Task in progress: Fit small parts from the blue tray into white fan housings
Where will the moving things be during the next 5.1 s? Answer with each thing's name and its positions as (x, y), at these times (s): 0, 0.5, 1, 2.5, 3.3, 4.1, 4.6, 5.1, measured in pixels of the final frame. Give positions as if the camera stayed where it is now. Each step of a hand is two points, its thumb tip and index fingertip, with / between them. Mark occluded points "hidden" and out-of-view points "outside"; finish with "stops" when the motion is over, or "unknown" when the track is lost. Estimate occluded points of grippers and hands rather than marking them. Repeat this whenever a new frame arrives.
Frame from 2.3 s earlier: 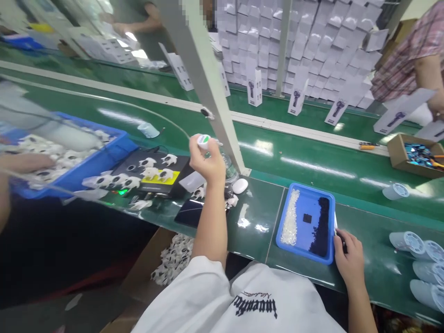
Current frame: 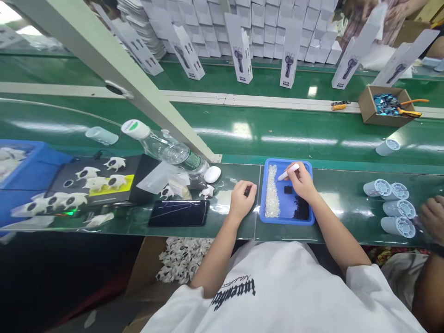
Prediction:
white pen-shaped tool: (288, 172) (294, 175) (297, 175) (294, 177) (324, 155) (328, 161) (335, 158) (329, 159)
pale blue-white fan housing: hidden hidden hidden (208, 138) (208, 138) (208, 138) (218, 140) (226, 142)
left hand: (253, 185)/(254, 191) (256, 187)/(257, 192) (257, 188)/(259, 192) (259, 188)/(260, 193) (256, 190)/(253, 190) (254, 187)/(255, 183) (243, 128)/(240, 128) (232, 136)/(226, 137)
right hand: (286, 169)/(287, 170) (289, 173)/(292, 176) (295, 172)/(297, 175) (287, 178)/(292, 181) (328, 154)/(328, 161) (320, 159)/(321, 162) (327, 158)/(323, 166) (325, 158)/(320, 159)

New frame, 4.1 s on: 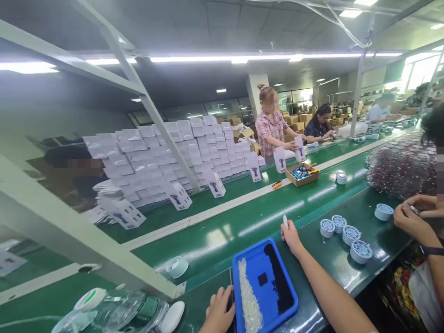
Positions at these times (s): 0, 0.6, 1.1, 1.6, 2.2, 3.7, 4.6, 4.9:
white pen-shaped tool: (285, 222) (287, 218) (286, 221) (282, 223) (270, 233) (260, 237) (273, 220) (281, 218)
pale blue-white fan housing: (177, 267) (184, 265) (190, 262) (218, 225) (235, 224) (236, 224) (258, 227) (268, 229)
left hand: (234, 300)/(236, 293) (205, 239)/(203, 239) (199, 252)/(192, 257) (229, 214)/(228, 217) (249, 212)/(247, 218) (249, 217)/(247, 226) (253, 229)/(252, 225) (231, 230)/(229, 234)
right hand: (280, 224)/(284, 225) (282, 221)/(286, 228) (281, 221)/(282, 224) (280, 224)/(279, 224) (267, 236)/(273, 236) (260, 238)/(259, 251) (274, 225)/(273, 234) (281, 222)/(280, 227)

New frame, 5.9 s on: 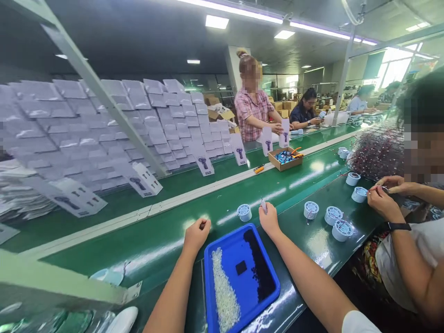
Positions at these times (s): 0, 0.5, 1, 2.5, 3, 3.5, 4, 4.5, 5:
left hand: (210, 222)/(209, 228) (203, 221)/(204, 226) (202, 223)/(202, 228) (202, 219)/(202, 225) (202, 223)/(202, 227) (203, 223)/(202, 227) (204, 222)/(204, 226) (205, 221)/(204, 227) (181, 211)/(187, 213)

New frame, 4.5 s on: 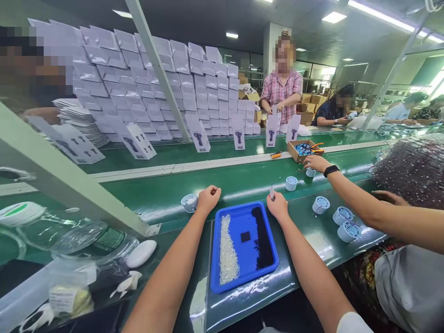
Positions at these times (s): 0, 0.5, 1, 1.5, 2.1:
pale blue-white fan housing: (189, 202) (189, 202) (203, 196) (211, 192) (215, 192)
left hand: (218, 190)/(217, 195) (201, 175)/(205, 178) (216, 196)/(217, 195) (220, 197)/(220, 192) (223, 197)/(222, 191)

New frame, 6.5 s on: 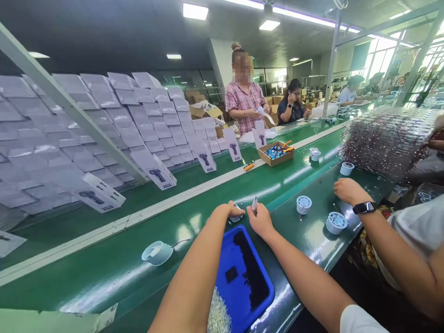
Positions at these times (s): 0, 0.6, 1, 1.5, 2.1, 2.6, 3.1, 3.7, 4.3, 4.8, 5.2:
white pen-shaped tool: (255, 204) (266, 202) (264, 199) (243, 198) (219, 238) (213, 252) (222, 246) (220, 250) (222, 251) (218, 255) (232, 215)
pale blue-white fan housing: (235, 214) (242, 212) (240, 209) (206, 195) (171, 208) (168, 210) (161, 204) (163, 198) (193, 201) (202, 200) (215, 205)
left hand: (244, 214)/(231, 206) (249, 211)/(236, 204) (246, 204)/(235, 205) (212, 192)/(205, 197) (176, 203)/(168, 208) (177, 208)/(155, 208) (159, 194)/(140, 209) (153, 194)/(150, 202) (184, 194)/(179, 202) (193, 195)/(190, 204) (208, 198)/(204, 204)
right hand: (249, 208)/(249, 214) (258, 200)/(255, 205) (258, 199)/(253, 204) (246, 204)/(244, 212) (214, 238)/(220, 237) (207, 251)/(214, 250) (212, 249)/(222, 249) (211, 252)/(220, 253) (213, 254)/(224, 254) (209, 268)/(219, 263) (231, 218)/(236, 213)

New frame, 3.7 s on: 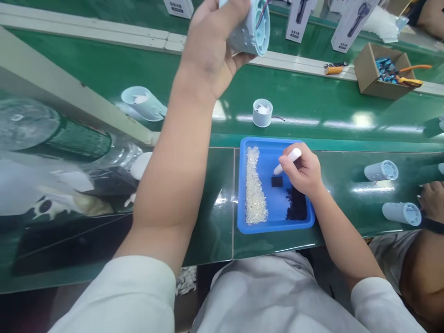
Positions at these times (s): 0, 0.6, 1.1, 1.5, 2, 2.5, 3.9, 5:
white pen-shaped tool: (287, 161) (286, 163) (282, 163) (322, 132) (315, 134) (299, 138) (337, 124) (294, 148)
pale blue-white fan housing: (248, 24) (276, 71) (283, 80) (291, 101) (296, 103) (291, 114) hidden (236, 113)
left hand: outside/(235, 11) (278, 45)/(269, 54) (284, 60)/(278, 71) (299, 82)/(292, 87) (312, 80)/(294, 93) (282, 63)/(275, 106) (292, 134)/(288, 119) (206, 104)/(193, 96)
right hand: (278, 156)/(284, 163) (278, 159)/(285, 166) (270, 169)/(278, 172) (323, 136)/(323, 133) (310, 136)/(311, 129) (299, 144)/(284, 148) (338, 130)/(319, 134) (288, 147)/(294, 145)

